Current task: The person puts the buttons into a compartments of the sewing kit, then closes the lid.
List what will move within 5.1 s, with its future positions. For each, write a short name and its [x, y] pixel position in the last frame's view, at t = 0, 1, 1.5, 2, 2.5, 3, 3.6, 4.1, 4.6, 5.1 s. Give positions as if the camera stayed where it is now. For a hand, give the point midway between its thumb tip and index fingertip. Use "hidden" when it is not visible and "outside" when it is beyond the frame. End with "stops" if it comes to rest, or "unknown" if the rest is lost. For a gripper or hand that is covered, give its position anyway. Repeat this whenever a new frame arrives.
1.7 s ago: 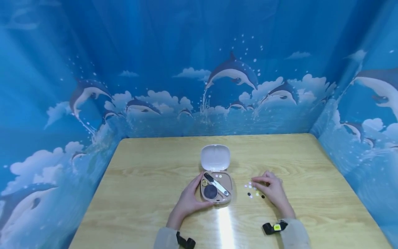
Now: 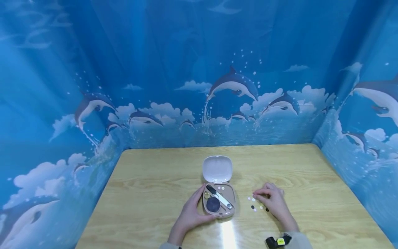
small white button: [254, 195] [254, 190] [251, 187] [245, 183] [237, 181] [229, 182] [226, 186] stops
right hand: [254, 196] [255, 191] [251, 186] [245, 182] [237, 181] [230, 182] [226, 187] stops

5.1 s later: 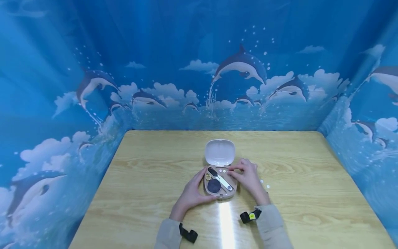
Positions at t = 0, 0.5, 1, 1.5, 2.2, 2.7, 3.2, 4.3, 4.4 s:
right hand: [228, 172] [233, 169] [239, 168] [249, 169] [251, 179] [250, 182] stops

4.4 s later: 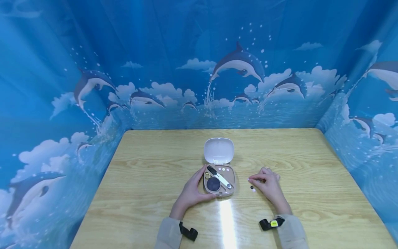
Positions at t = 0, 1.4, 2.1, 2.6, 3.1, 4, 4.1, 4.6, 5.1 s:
small white button: [249, 180] [247, 174] [243, 171] [244, 159] stops
right hand: [249, 180] [249, 175] [243, 170] [247, 167] [248, 161] [244, 159] stops

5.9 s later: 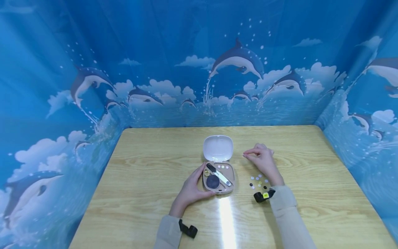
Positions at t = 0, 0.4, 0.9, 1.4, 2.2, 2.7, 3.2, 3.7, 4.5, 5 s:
small white button: [243, 155] [238, 156] [231, 162] [226, 168] stops
right hand: [243, 155] [239, 156] [231, 162] [225, 169] [225, 171] [226, 170] [234, 167] [247, 167] [253, 177] [253, 178]

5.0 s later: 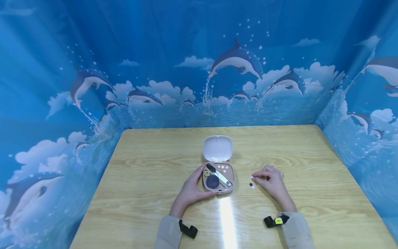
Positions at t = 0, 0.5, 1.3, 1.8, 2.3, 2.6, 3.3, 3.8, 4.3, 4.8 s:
small white button: [252, 177] [252, 178] [252, 175] [251, 173] [246, 168] [241, 166] [230, 170] stops
right hand: [253, 178] [252, 179] [253, 176] [252, 174] [247, 170] [242, 168] [230, 170] stops

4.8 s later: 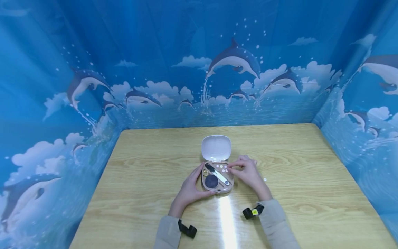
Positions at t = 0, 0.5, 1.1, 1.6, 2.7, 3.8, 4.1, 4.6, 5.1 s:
small white button: [258, 175] [258, 175] [258, 175] [258, 175] [258, 173] [258, 173] [258, 171] [253, 167] [245, 164]
right hand: [227, 169] [236, 166] [253, 166] [259, 172] [258, 176] [260, 174] [260, 172] [255, 168] [246, 166]

